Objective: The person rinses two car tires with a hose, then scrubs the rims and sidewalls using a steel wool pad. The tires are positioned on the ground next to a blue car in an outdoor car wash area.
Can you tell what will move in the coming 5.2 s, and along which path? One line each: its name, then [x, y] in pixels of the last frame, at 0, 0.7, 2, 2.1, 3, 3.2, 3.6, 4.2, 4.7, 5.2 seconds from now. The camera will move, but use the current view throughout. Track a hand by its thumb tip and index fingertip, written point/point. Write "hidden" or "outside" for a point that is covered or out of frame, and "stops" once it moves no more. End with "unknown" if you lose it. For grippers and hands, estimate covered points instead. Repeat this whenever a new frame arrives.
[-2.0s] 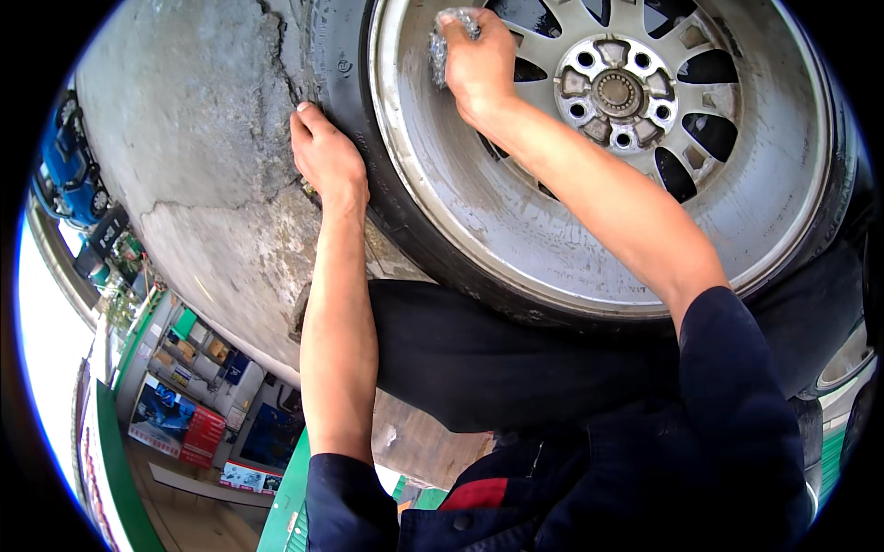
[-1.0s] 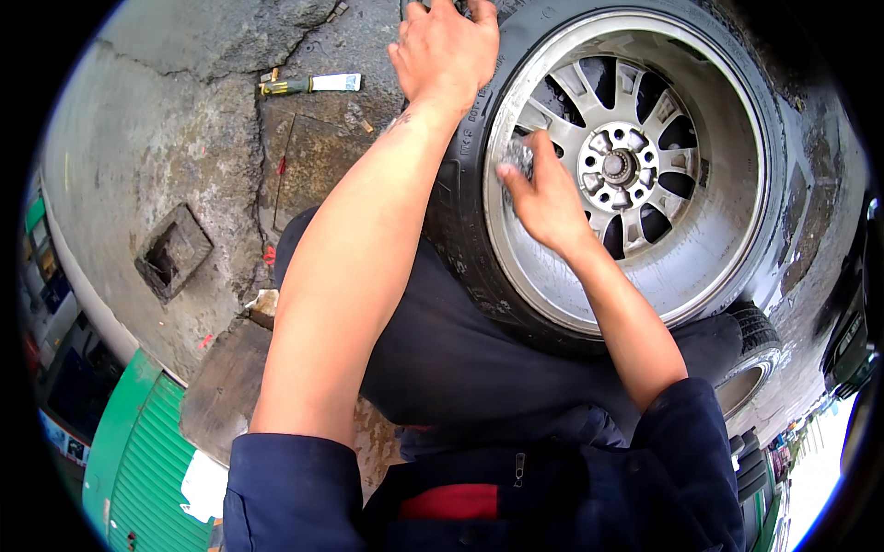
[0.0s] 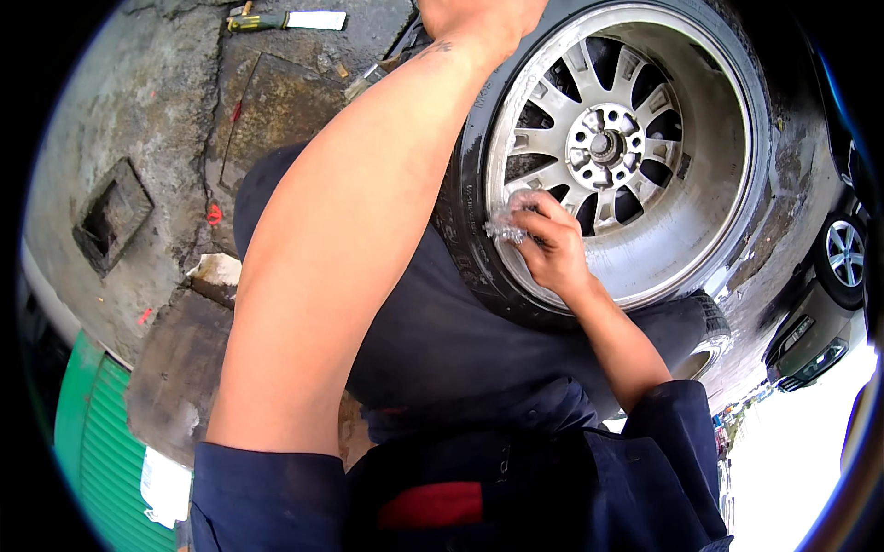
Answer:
steel wool pad: [507, 222] [522, 105] [500, 233] [501, 163] [717, 54] [587, 25] [493, 212] [660, 228] [708, 144] [664, 228]
car tire with silver alloy rim: [604, 145] [602, 145] [600, 144] [605, 146] [587, 150] [590, 146] [585, 148] [590, 141] stops
right hand: [525, 240]/[511, 224] [521, 84]/[530, 69] [508, 239]/[494, 229] [522, 180]/[518, 168] [662, 13]/[675, 22] [616, 5]/[627, 6] [478, 225]/[484, 184] [607, 252]/[608, 236] [697, 181]/[690, 170] [675, 219]/[672, 204]

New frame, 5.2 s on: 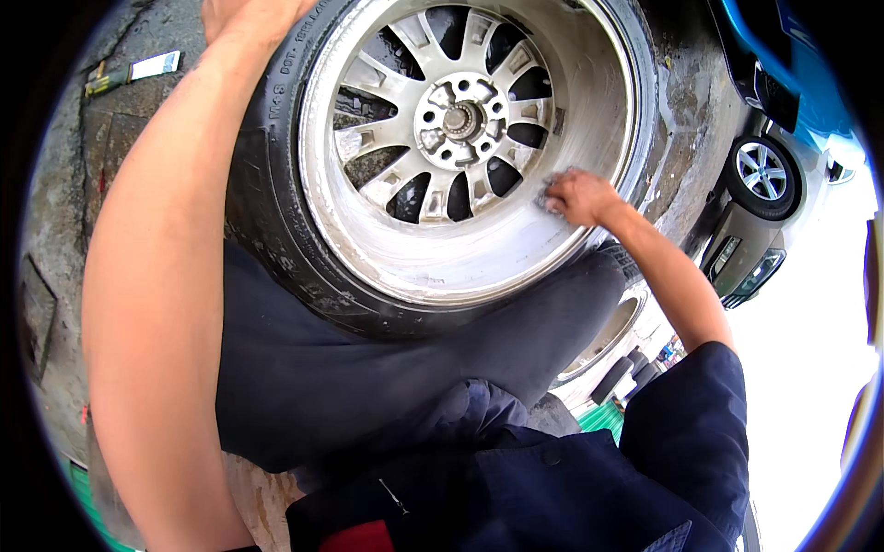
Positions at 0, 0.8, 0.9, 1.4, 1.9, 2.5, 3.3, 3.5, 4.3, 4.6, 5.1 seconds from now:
steel wool pad: [552, 193] [404, 248] [357, 212] [511, 253] [492, 206] [493, 201] [449, 219] [595, 104] [588, 68] [584, 72] [575, 45]
car tire with silver alloy rim: [461, 120] [456, 120] [454, 115] [458, 131] [470, 115] [464, 111] [464, 111] [408, 109] [392, 122] [390, 125] [375, 98]
small thin metal blade: hidden hidden hidden hidden hidden hidden hidden [449, 155] [515, 153] [508, 163] [501, 150]
left hand: outside outside outside outside [160, 38]/[170, 46] [386, 305]/[397, 286] [217, 309]/[214, 292] [457, 170]/[446, 157] [514, 167]/[515, 150] [506, 165]/[505, 158] [501, 154]/[501, 146]
right hand: [563, 181]/[558, 167] [421, 255]/[427, 223] [363, 238]/[368, 205] [515, 269]/[510, 247] [490, 218]/[496, 200] [487, 205]/[497, 187] [440, 222]/[460, 209] [585, 101]/[598, 82] [596, 62]/[622, 40] [579, 79]/[598, 53] [585, 48]/[614, 25]

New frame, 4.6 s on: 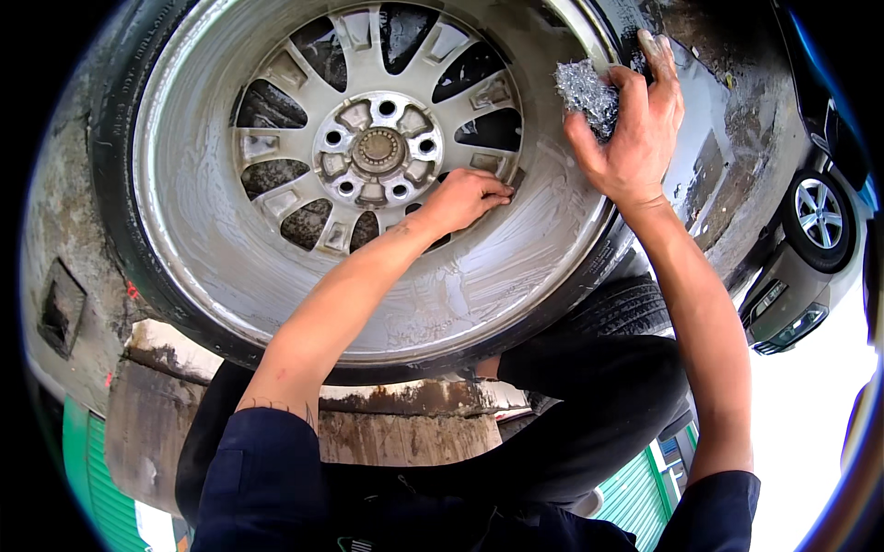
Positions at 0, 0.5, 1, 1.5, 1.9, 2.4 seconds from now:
steel wool pad: [588, 95] [571, 57] [591, 67] [601, 75] stops
car tire with silver alloy rim: [378, 149] [364, 118] [381, 118] [383, 107] stops
left hand: [504, 199]/[506, 190] [498, 187]/[501, 176] [510, 191]/[513, 181] [511, 187]/[513, 176] stops
right hand: [581, 106]/[609, 67] [586, 61]/[631, 24] [610, 73]/[645, 40] [614, 64]/[647, 31] stops

